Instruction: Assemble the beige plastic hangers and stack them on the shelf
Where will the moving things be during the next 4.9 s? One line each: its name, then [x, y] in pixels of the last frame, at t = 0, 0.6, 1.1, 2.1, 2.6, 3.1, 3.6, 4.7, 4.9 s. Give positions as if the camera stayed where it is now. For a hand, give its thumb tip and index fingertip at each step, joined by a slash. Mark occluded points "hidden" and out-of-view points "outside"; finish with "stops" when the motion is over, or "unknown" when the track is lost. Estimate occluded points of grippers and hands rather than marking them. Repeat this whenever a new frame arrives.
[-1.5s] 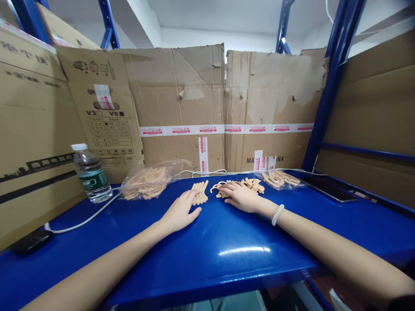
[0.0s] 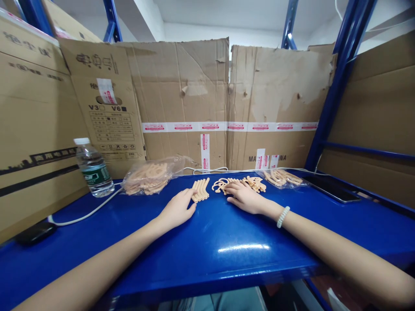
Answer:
beige hanger arm: [195, 189] [195, 189] [195, 189] [198, 189] [199, 195] [195, 204] [195, 208] stops
beige hanger hook: hidden hidden hidden [232, 186] [227, 177] [237, 187] [228, 199] [224, 198] [225, 194]
left hand: [193, 203]/[198, 194] [193, 202]/[196, 202] [196, 202]/[197, 202] [207, 198]/[206, 202] [213, 212]/[206, 205] [213, 217]/[204, 214] [215, 217]/[210, 214] [218, 216]/[211, 222] [216, 214]/[210, 220]
right hand: [227, 198]/[223, 192] [228, 193]/[224, 183] [226, 197]/[220, 190] [236, 177]/[235, 179] [231, 190]/[233, 178] [225, 202]/[228, 196] [223, 213]/[220, 209] [219, 209]/[221, 208] [221, 206]/[222, 205]

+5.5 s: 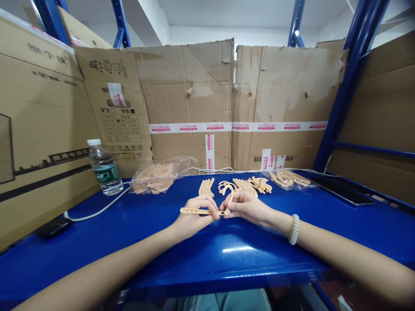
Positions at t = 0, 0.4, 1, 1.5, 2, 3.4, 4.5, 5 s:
beige hanger arm: [200, 212] [200, 211] [201, 213] [201, 208] [200, 208] [200, 209] [203, 198] [201, 193]
beige hanger hook: [230, 196] [230, 197] [228, 195] [228, 193] [229, 193] [230, 195] [230, 194] [221, 188]
left hand: [220, 214]/[217, 220] [221, 215]/[217, 221] [222, 216]/[220, 222] [223, 217]/[218, 222] [221, 214]/[218, 221] [223, 215]/[217, 221] [223, 211]/[212, 203] [219, 206]/[209, 198]
right hand: [226, 206]/[226, 208] [228, 202]/[228, 206] [226, 205]/[224, 208] [224, 206]/[224, 208] [224, 204]/[225, 207] [222, 207]/[227, 209] [220, 204]/[225, 206] [239, 182]/[233, 178]

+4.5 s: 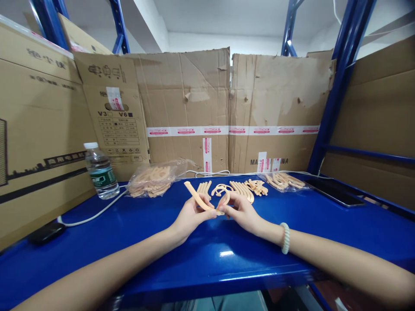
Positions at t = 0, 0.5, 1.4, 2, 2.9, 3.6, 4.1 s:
beige hanger arm: [200, 201] [198, 196] [186, 192] [184, 191] [175, 190] [188, 191] [193, 192]
beige hanger hook: [226, 197] [218, 191] [204, 181] [202, 180] [187, 181] [203, 183] [208, 186]
bunch of beige hanger arms: [204, 189] [204, 189] [204, 189] [204, 189] [204, 180] stops
bunch of beige hanger hooks: [220, 189] [220, 189] [220, 189] [219, 184] [220, 181] stops
bunch of beige hanger arms: [242, 190] [242, 190] [242, 190] [242, 190] [242, 190] [240, 179] [237, 177]
pile of small beige clips: [257, 187] [254, 184] [251, 180] [255, 181] stops
left hand: [220, 213]/[208, 205] [216, 208]/[206, 201] [201, 198]/[195, 195] [199, 197]/[193, 193] [194, 193]/[186, 191] [206, 198]/[201, 196] [210, 200]/[205, 198]
right hand: [217, 206]/[222, 209] [235, 185]/[229, 181] [245, 177]/[242, 175] [204, 191]/[213, 182] [192, 201]/[194, 185] [230, 197]/[230, 184] [235, 186]/[231, 188]

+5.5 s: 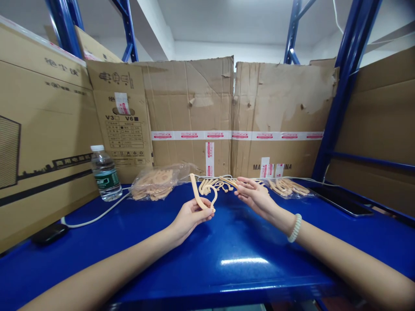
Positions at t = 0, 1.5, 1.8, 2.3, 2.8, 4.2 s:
beige hanger arm: [198, 198] [203, 203] [204, 204] [203, 202] [204, 202] [209, 212]
beige hanger hook: [213, 192] [215, 204] [216, 204] [217, 202] [220, 199] [224, 200]
beige hanger arm: [241, 184] [231, 200] [233, 203] [234, 203] [233, 202] [241, 209]
left hand: [216, 211]/[210, 205] [221, 222]/[215, 215] [221, 222]/[215, 216] [220, 222]/[213, 215] [221, 220]/[213, 214] [195, 212]/[200, 210]
right hand: [237, 188]/[238, 179] [223, 218]/[223, 210] [222, 221]/[225, 213] [219, 223]/[226, 213] [218, 221]/[225, 211] [257, 209]/[255, 207]

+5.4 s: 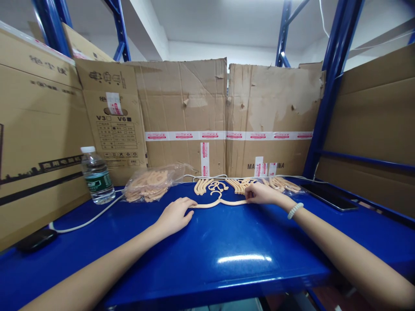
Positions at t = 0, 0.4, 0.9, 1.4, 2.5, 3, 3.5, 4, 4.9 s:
right hand: [249, 201]/[248, 202] [249, 200]/[248, 201] [249, 200]/[248, 202] [250, 201]/[248, 202] [249, 201]/[248, 202] [249, 201]/[248, 202] [252, 197]/[249, 200] [252, 199]/[249, 200] [244, 189]/[244, 191]

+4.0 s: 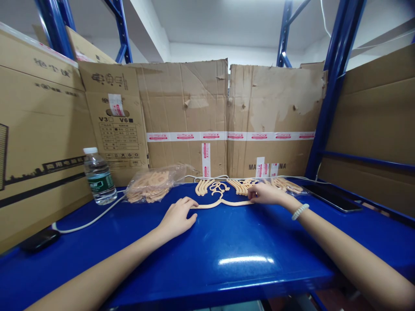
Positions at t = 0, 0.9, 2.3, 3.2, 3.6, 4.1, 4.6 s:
beige hanger arm: [197, 188] [197, 188] [211, 180] [207, 200] [204, 200] [201, 207] [202, 208]
beige hanger hook: hidden hidden [226, 186] [219, 199] [220, 196] [222, 194] [224, 197]
left hand: [194, 214]/[198, 208] [193, 205]/[198, 203] [213, 189]/[216, 192] [213, 204]/[207, 198] [218, 211]/[211, 202] [218, 213]/[207, 212] [219, 214]/[208, 214]
right hand: [254, 199]/[250, 201] [246, 190]/[245, 192] [229, 185]/[227, 183] [220, 201]/[225, 199] [221, 202]/[224, 198] [218, 205]/[220, 209] [218, 205]/[223, 207]

